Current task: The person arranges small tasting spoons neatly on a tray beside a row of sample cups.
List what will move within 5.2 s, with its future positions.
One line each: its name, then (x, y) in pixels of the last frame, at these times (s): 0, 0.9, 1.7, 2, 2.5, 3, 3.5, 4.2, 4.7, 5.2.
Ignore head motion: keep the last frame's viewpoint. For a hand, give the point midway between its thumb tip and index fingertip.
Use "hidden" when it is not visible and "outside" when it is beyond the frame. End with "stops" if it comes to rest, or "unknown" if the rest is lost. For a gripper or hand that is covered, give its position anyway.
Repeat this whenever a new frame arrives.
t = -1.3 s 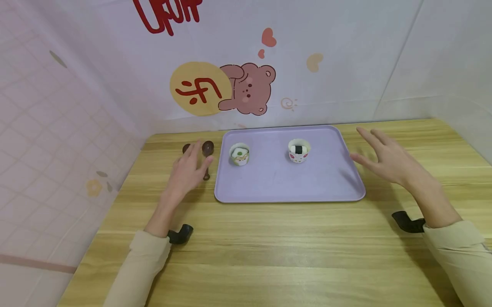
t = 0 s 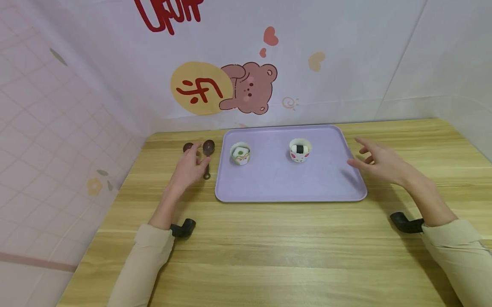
small brown spoon: (208, 156) (208, 156) (208, 157) (209, 157) (210, 156) (209, 155) (210, 151) (213, 147) (217, 143) (224, 143)
left hand: (205, 151) (206, 154) (206, 157) (208, 159) (210, 160) (209, 159) (210, 155) (215, 151) (218, 148) (225, 147)
right hand: (354, 150) (353, 159) (357, 167) (356, 172) stops

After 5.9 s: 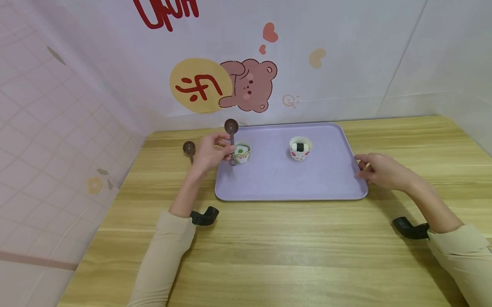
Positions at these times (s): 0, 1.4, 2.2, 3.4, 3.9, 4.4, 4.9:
small brown spoon: (232, 138) (247, 137) (254, 139) (268, 146) (271, 147) (274, 148) (273, 151)
left hand: (233, 144) (248, 143) (256, 145) (269, 150) (273, 152) (276, 153) (276, 155)

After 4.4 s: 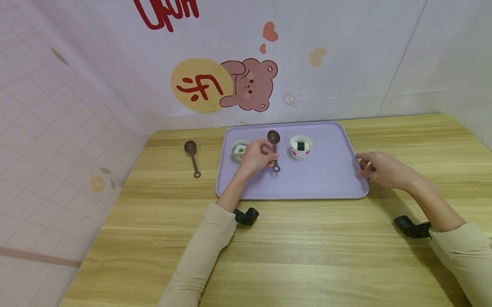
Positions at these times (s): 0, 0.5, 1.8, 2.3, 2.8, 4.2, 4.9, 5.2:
left hand: (277, 152) (276, 154) (273, 156) (273, 154) (272, 152) (268, 144) (257, 142) (252, 142)

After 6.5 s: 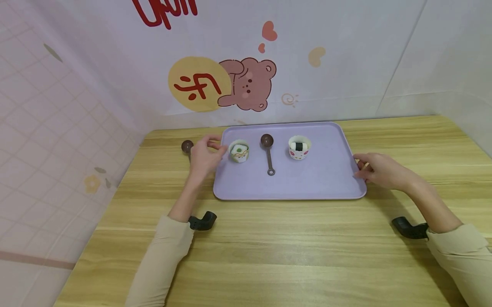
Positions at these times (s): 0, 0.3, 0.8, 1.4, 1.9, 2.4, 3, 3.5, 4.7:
left hand: (224, 143) (219, 143) (211, 145) (201, 148) (193, 150) (188, 152) (186, 156) (188, 159) (191, 162)

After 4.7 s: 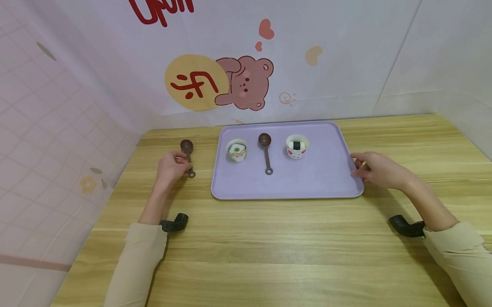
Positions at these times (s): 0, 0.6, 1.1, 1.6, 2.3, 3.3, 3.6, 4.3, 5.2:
small brown spoon: (188, 156) (189, 157) (189, 154) (191, 152) (194, 145) (201, 141) (205, 141) (215, 137) (227, 134)
left hand: (188, 162) (189, 163) (189, 160) (192, 157) (195, 152) (204, 148) (207, 147) (217, 143) (230, 140)

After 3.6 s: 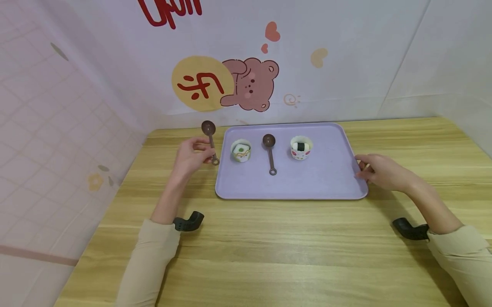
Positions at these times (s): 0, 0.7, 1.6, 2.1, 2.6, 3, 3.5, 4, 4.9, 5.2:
small brown spoon: (211, 140) (221, 136) (233, 133) (242, 131) (247, 130) (255, 129) (266, 128) (282, 127) (301, 129) (305, 131)
left hand: (212, 146) (223, 143) (235, 140) (244, 139) (249, 137) (257, 137) (268, 135) (284, 135) (304, 136) (309, 138)

